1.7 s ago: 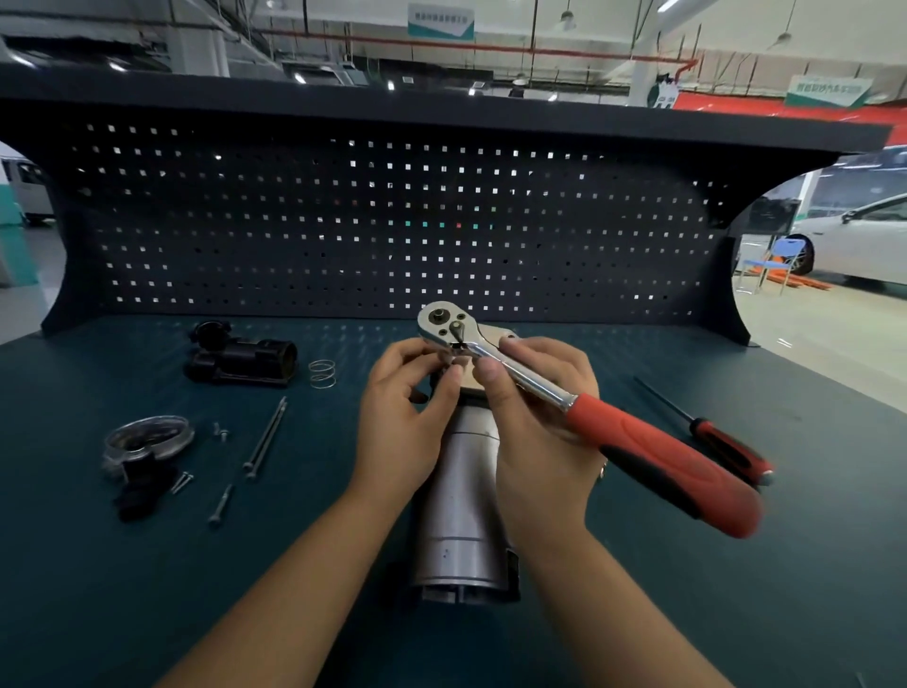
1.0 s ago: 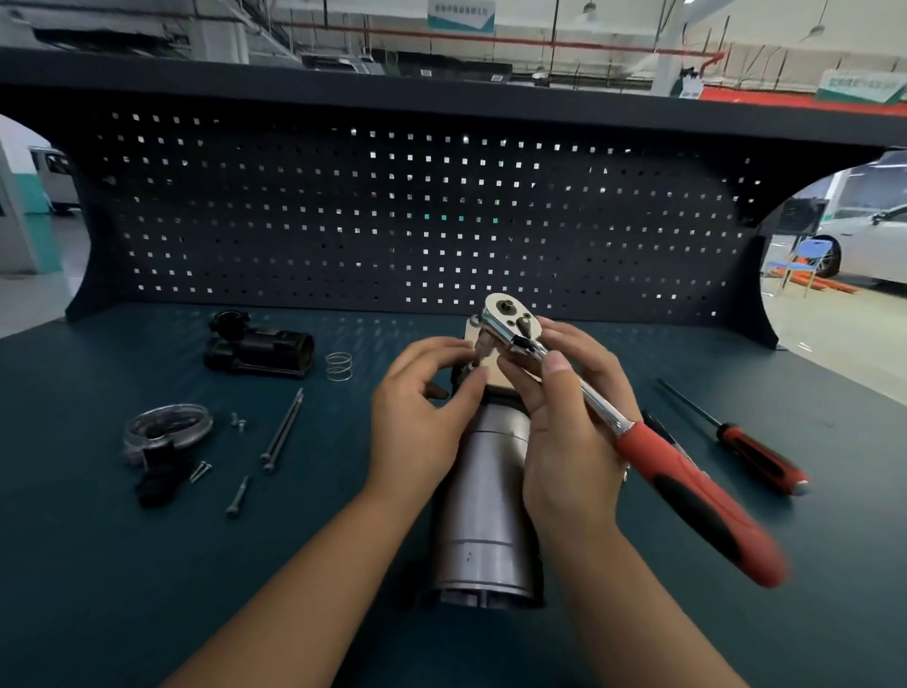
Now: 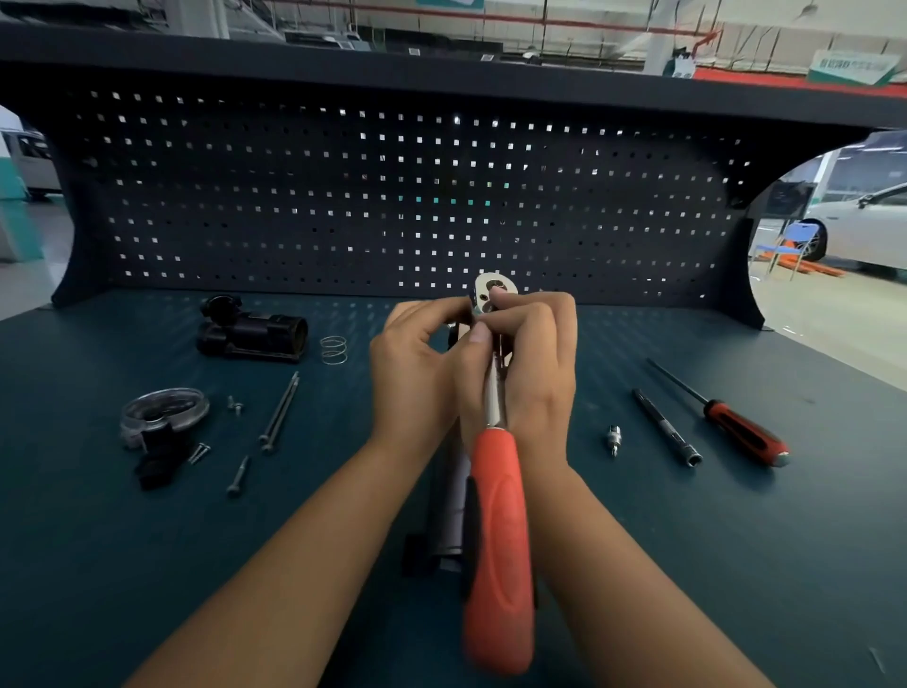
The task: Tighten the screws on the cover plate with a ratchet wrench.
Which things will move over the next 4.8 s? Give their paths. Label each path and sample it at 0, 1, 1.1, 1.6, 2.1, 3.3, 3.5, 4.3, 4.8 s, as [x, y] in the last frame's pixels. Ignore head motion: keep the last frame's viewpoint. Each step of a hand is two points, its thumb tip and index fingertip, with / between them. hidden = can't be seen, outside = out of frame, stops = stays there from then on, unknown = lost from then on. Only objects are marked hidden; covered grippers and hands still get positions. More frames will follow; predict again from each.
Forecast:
ratchet wrench with red handle: [495, 440] [634, 315] [633, 345] [519, 412] [625, 323] [575, 382] [618, 384] [615, 323] [535, 415]
left hand: [479, 324]/[488, 299] [475, 311]/[494, 296] [473, 311]/[498, 298] [485, 323]/[497, 308] [493, 310]/[509, 298] [494, 314]/[474, 305] [513, 313]/[491, 301] [505, 320]/[495, 305] [490, 321]/[475, 320]
right hand: [484, 327]/[479, 327] [595, 241]/[547, 266] [579, 259]/[540, 275] [484, 316]/[479, 287] [552, 270]/[553, 267] [517, 277]/[504, 296] [570, 284]/[552, 303] [590, 265]/[569, 290] [489, 316]/[475, 353]

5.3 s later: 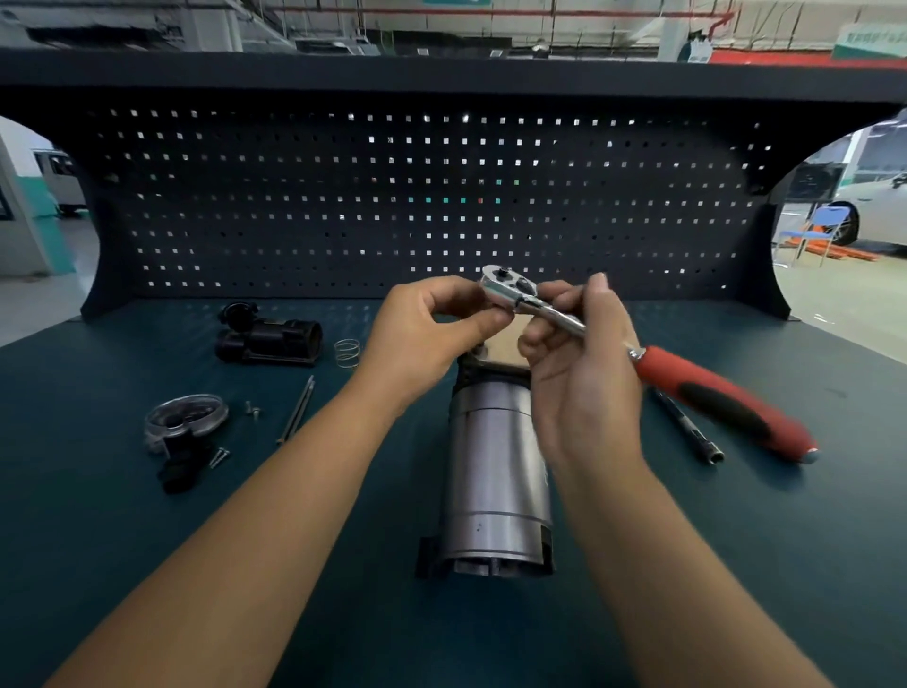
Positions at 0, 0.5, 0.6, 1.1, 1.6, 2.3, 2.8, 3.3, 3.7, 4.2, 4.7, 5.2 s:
ratchet wrench with red handle: [641, 360] [646, 313] [630, 315] [573, 418] [584, 405] [623, 384] [641, 330] [566, 414] [629, 388] [648, 337] [562, 423] [645, 350]
right hand: [585, 278]/[563, 307] [572, 249]/[568, 269] [584, 251]/[573, 279] [490, 308]/[491, 332] [529, 331]/[530, 320] [605, 393]/[613, 367] [654, 326]/[678, 325] [545, 418]/[597, 426] [629, 403]/[655, 387] [668, 335]/[677, 330] [520, 443]/[580, 439] [699, 357]/[681, 350]

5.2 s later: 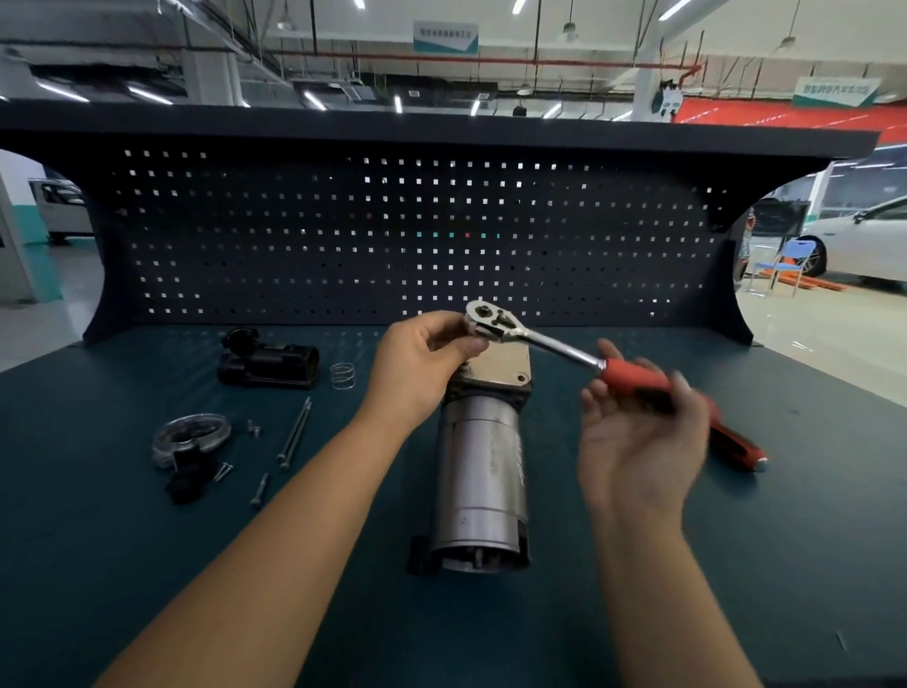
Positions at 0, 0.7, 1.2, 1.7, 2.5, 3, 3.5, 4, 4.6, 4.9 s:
ratchet wrench with red handle: [604, 369] [599, 350] [593, 400] [437, 434] [597, 366] [449, 451] [590, 392] [429, 435] [562, 405] [449, 428]
left hand: [481, 342]/[487, 331] [480, 332]/[491, 336] [484, 338]/[496, 331] [506, 353]/[488, 330] [473, 345]/[484, 332] [490, 350]/[489, 337] [474, 345]/[485, 330] [501, 348]/[482, 331] [477, 344]/[484, 331] [501, 355]/[489, 332]
right hand: [648, 374]/[631, 368] [648, 336]/[668, 348] [610, 462]/[610, 461] [343, 455]/[363, 468] [629, 410]/[616, 408] [390, 502]/[374, 515] [607, 405]/[583, 434] [394, 441]/[381, 460] [563, 414]/[533, 428] [401, 426]/[390, 433]

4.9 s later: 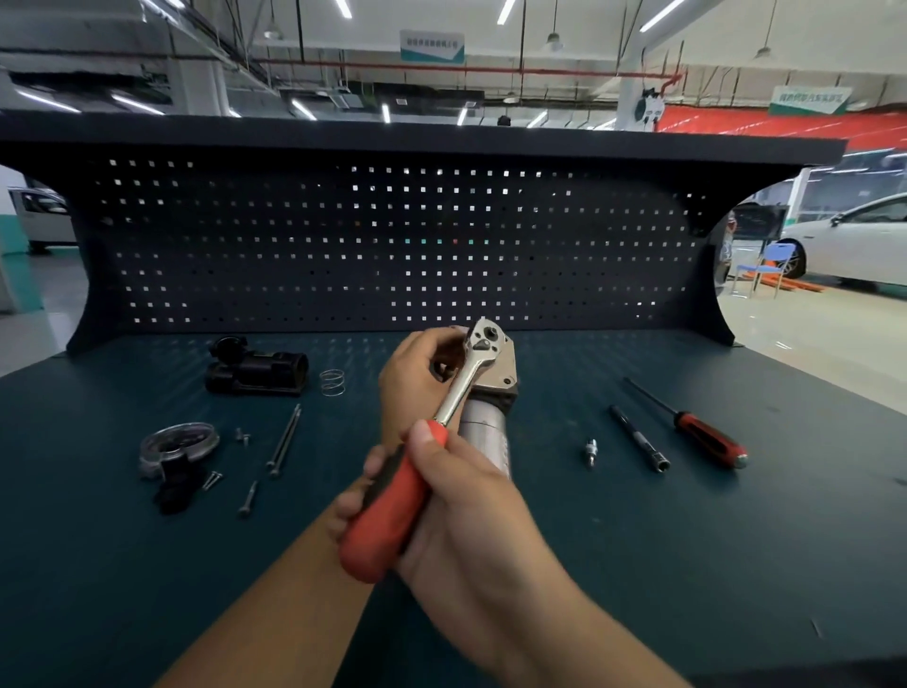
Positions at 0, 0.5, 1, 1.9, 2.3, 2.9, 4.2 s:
ratchet wrench with red handle: [434, 430] [584, 398] [441, 438] [456, 453] [536, 422] [446, 446] [552, 407]
left hand: [486, 358]/[474, 336] [465, 346]/[477, 332] [481, 350]/[470, 339] [472, 350]/[461, 342] [463, 348]/[471, 336] [472, 349]/[467, 336] [469, 345]/[470, 329]
right hand: [387, 429]/[376, 435] [601, 405]/[574, 422] [394, 460]/[386, 467] [420, 465]/[415, 480] [521, 426]/[503, 443] [408, 457]/[400, 472] [578, 479]/[555, 465]

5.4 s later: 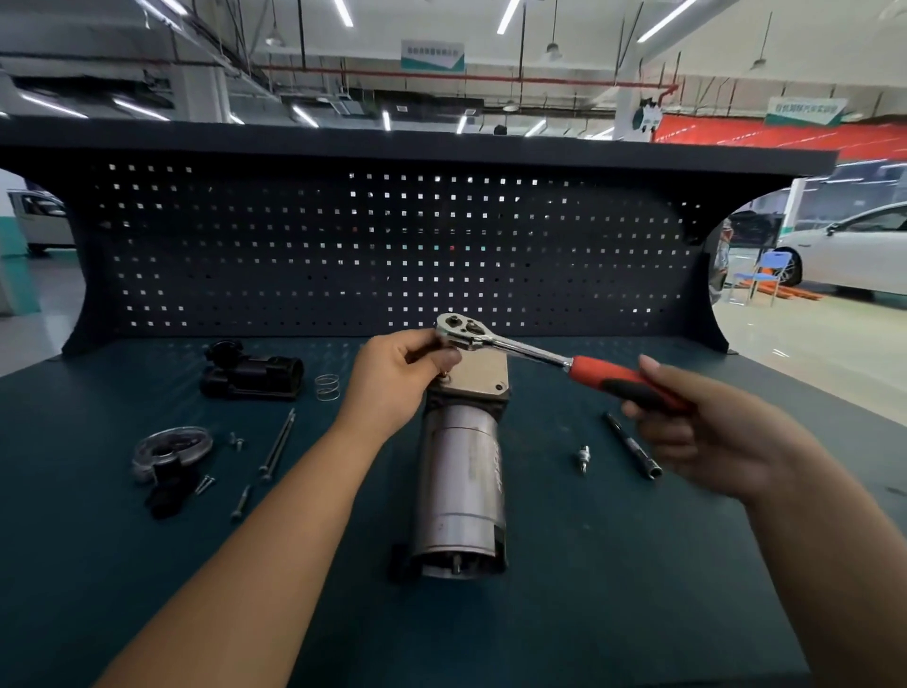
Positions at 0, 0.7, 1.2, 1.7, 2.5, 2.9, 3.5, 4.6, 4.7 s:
ratchet wrench with red handle: [574, 367] [445, 441] [449, 451] [446, 439] [558, 398] [564, 403] [562, 405] [548, 408] [546, 405]
short silver screw: [240, 443] [240, 443] [240, 443] [240, 443] [240, 443] hidden hidden [511, 379] [510, 379]
left hand: [454, 352]/[465, 342] [458, 346]/[444, 347] [471, 403]/[446, 355] [467, 395]/[439, 336] [426, 390]/[425, 358] [241, 428]/[244, 417] [250, 427]/[251, 428] [494, 382]/[499, 370] [496, 382]/[498, 373]
right hand: [636, 362]/[623, 401] [433, 501]/[395, 503] [416, 454]/[413, 489] [429, 437]/[413, 476] [532, 399]/[542, 422] [541, 411]/[544, 423] [539, 415]/[542, 422] [526, 417]/[532, 428] [525, 415]/[525, 423]

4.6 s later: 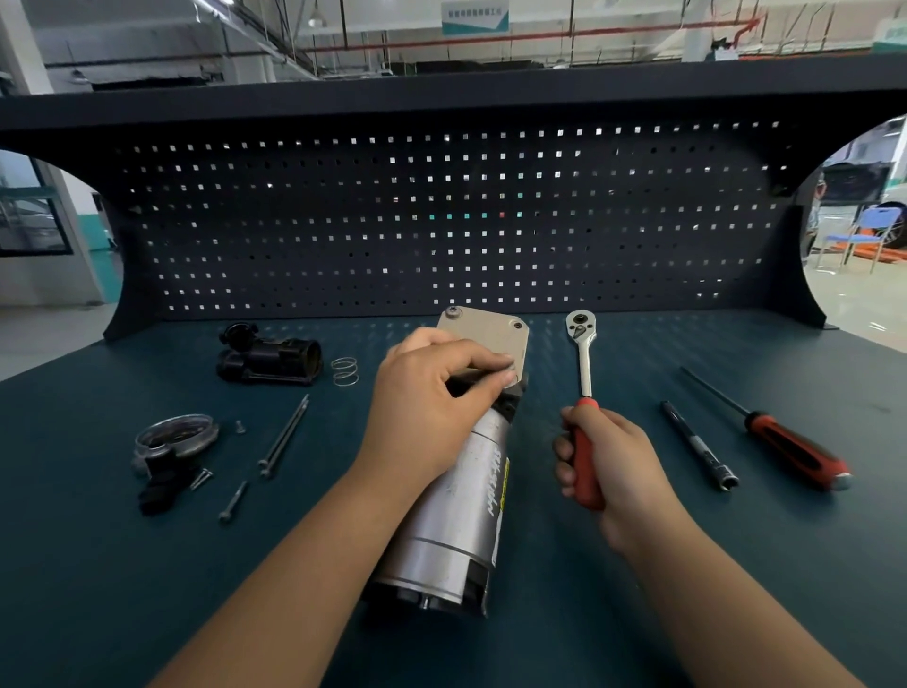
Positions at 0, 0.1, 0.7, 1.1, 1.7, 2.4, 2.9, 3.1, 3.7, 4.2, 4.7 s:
ratchet wrench with red handle: [587, 401] [583, 397] [612, 355] [685, 280] [759, 213] [645, 263] [630, 248] [585, 247] [500, 261] [554, 251] [592, 265]
left hand: [511, 370]/[516, 355] [514, 370]/[516, 358] [530, 379]/[513, 374] [529, 375]/[519, 367] [523, 372]/[519, 351] [515, 377]/[505, 354] [525, 371]/[518, 354] [525, 370]/[519, 349] [531, 385]/[524, 373] [519, 374]/[510, 353] [528, 382]/[513, 365]
right hand: [558, 412]/[565, 426] [556, 410]/[555, 419] [582, 417]/[564, 345] [601, 278]/[640, 299] [799, 187]/[741, 202] [664, 229]/[633, 261] [641, 209]/[619, 236] [576, 203]/[563, 224] [464, 241]/[476, 252] [531, 226]/[542, 231] [580, 248]/[589, 243]

